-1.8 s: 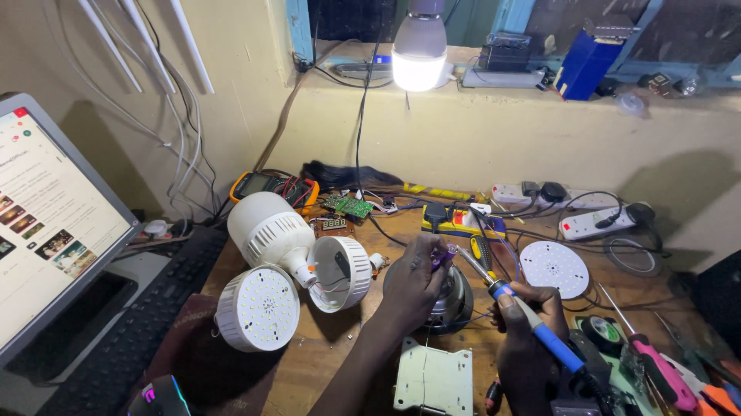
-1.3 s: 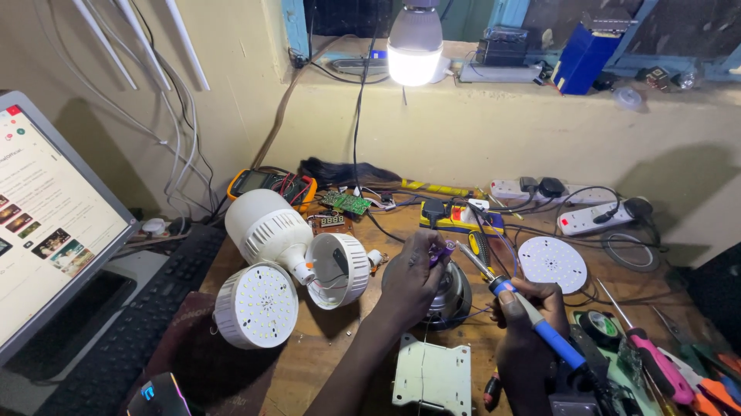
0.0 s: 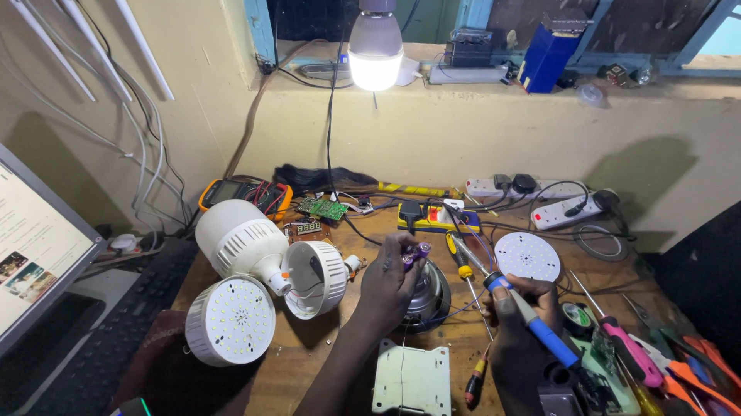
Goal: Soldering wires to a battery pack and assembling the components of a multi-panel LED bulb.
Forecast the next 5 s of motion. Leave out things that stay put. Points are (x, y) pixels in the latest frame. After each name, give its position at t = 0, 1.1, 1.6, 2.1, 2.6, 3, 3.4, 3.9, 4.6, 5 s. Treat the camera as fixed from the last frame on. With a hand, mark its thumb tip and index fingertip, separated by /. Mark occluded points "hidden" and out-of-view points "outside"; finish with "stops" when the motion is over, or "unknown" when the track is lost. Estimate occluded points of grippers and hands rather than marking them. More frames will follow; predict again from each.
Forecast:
blue and grey soldering iron: (521, 305) (640, 410) (585, 396) (573, 411) stops
purple three-cell battery pack: (415, 255) (412, 263) (414, 260) (414, 261) (415, 261) (416, 261) (414, 261) (406, 270) stops
flat round white LED panel: (527, 259) (527, 259) (527, 259) (527, 259) (522, 259) (494, 230) (482, 233) (460, 252) (460, 254) (459, 258)
left hand: (418, 263)/(412, 247) (424, 265)/(425, 254) (424, 266)/(425, 250) (423, 267)/(424, 252) stops
right hand: (503, 291)/(511, 284) (625, 384)/(618, 395) (548, 360)/(526, 388) (545, 256)/(540, 252) (541, 259)/(548, 261) (522, 213)/(526, 216) (487, 230)/(493, 226) (486, 234)/(490, 228) (486, 234)/(487, 230) (477, 241)/(479, 236)

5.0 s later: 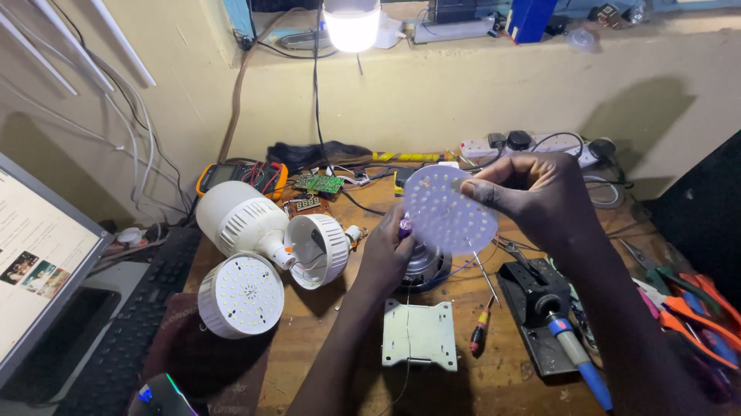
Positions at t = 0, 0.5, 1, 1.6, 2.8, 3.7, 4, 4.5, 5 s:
purple three-cell battery pack: (404, 228) (404, 226) (405, 226) (398, 217) (378, 233) (399, 231) (398, 229) (401, 227) (406, 224)
flat round white LED panel: (450, 209) (447, 210) (454, 213) (515, 189) (499, 218) stops
left hand: (416, 232)/(417, 215) (414, 231)/(414, 214) (416, 234)/(419, 211) (411, 221)/(411, 198) (382, 213)/(389, 226) (408, 261)/(397, 211) (407, 252)/(396, 210) (407, 244)/(403, 216) (401, 225)/(411, 223)
right hand: (467, 191)/(470, 185) (467, 194)/(470, 186) (472, 191)/(475, 186) (539, 177)/(548, 173) (395, 259)/(376, 190) (402, 257)/(407, 203) (406, 255)/(406, 207) (418, 239)/(414, 203) (420, 223)/(408, 208)

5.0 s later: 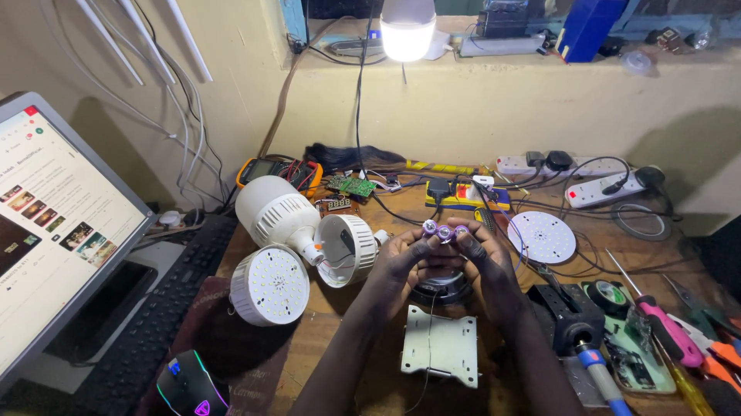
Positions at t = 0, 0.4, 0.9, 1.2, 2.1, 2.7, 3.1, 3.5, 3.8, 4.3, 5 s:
purple three-cell battery pack: (445, 233) (444, 233) (443, 235) (444, 235) (424, 243) (408, 281) (408, 289) (437, 225) (452, 224) (441, 225) (441, 223)
thin solder wire: (431, 341) (431, 341) (431, 341) (431, 341) (431, 341) (430, 341) (444, 333) (454, 324) stops
left hand: (441, 234)/(449, 233) (437, 233)/(442, 239) (435, 229)/(445, 246) (436, 230)/(445, 246) (441, 268)/(429, 227) (405, 281)/(415, 251) (411, 298)/(418, 277) (441, 240)/(449, 221) (455, 233)/(462, 215) (446, 238)/(435, 191) (447, 235)/(448, 212)
right hand: (459, 234)/(446, 218) (458, 230)/(445, 225) (458, 229)/(451, 217) (449, 236)/(449, 211) (433, 246)/(434, 232) (445, 299)/(434, 287) (473, 273)/(463, 261) (478, 257)/(476, 245) (481, 254)/(478, 243) (478, 248)/(477, 237) (481, 247)/(479, 238)

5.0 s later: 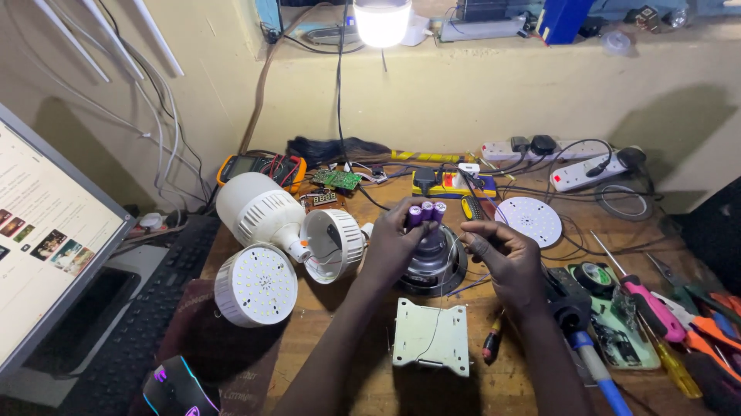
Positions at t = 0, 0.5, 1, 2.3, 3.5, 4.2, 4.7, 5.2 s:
blue and grey soldering iron: (591, 358) (591, 358) (591, 358) (591, 358) (623, 347) (651, 369) (582, 324) (513, 278)
purple three-cell battery pack: (426, 214) (428, 221) (430, 249) stops
thin solder wire: (439, 312) (438, 312) (437, 313) (433, 310) (428, 313) (435, 323) (430, 319) (417, 315)
left hand: (432, 226)/(432, 202) (433, 232)/(440, 211) (439, 263)/(442, 247) (434, 270)/(420, 226) (442, 237)/(441, 238) (417, 244)/(410, 241) (416, 239)/(411, 239) (405, 238)/(403, 236)
right hand: (467, 237)/(465, 227) (467, 238)/(465, 227) (464, 240)/(463, 230) (453, 246)/(450, 236) (607, 353)/(606, 342) (647, 354)/(666, 368) unknown

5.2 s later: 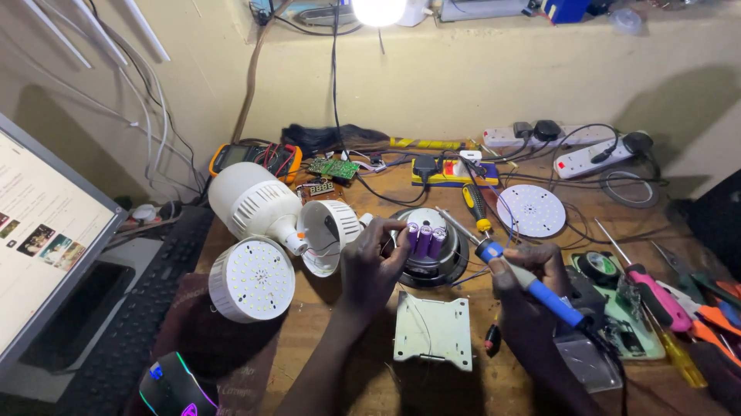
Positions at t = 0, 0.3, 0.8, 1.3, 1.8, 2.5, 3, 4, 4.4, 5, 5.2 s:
blue and grey soldering iron: (519, 275) (519, 265) (490, 249) (483, 247) (528, 278) (520, 296) stops
left hand: (405, 233)/(402, 230) (407, 232)/(410, 226) (441, 252)/(439, 246) (440, 260)/(435, 253) (412, 242)/(403, 248) (419, 239)/(411, 245) (422, 239)/(413, 245) (425, 241)/(421, 239) stops
right hand: (499, 262)/(513, 259) (503, 260)/(523, 253) (455, 260)/(486, 234) (452, 259)/(476, 236) (512, 272)/(524, 263) (507, 287)/(513, 281) stops

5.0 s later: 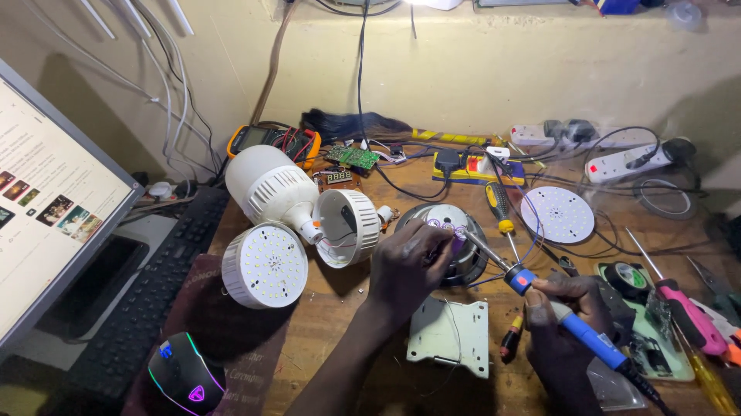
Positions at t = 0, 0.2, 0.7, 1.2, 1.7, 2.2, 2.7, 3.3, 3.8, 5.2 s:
blue and grey soldering iron: (552, 305) (552, 305) (554, 305) (552, 306) (554, 308) (553, 305) (552, 306) (561, 304) (552, 291) (504, 225)
thin solder wire: (453, 317) (453, 317) (453, 317) (453, 316) (453, 316) (453, 316) (453, 316) (450, 318) (433, 323) (434, 330)
left hand: (453, 238)/(449, 237) (454, 238)/(448, 236) (454, 238)/(450, 237) (452, 238)/(450, 236) (454, 237)/(450, 237) (454, 238)/(452, 237) (454, 238)/(452, 235) (445, 237)/(444, 236) (435, 241)/(433, 237) (404, 248)/(413, 233)
right hand: (536, 294)/(543, 289) (534, 294)/(541, 288) (538, 293)/(546, 288) (535, 295)/(541, 290) (540, 298)/(545, 292) (536, 294)/(542, 290) (535, 293)/(541, 289) (544, 290)/(553, 288) (532, 280)/(552, 272) (467, 257)/(503, 205)

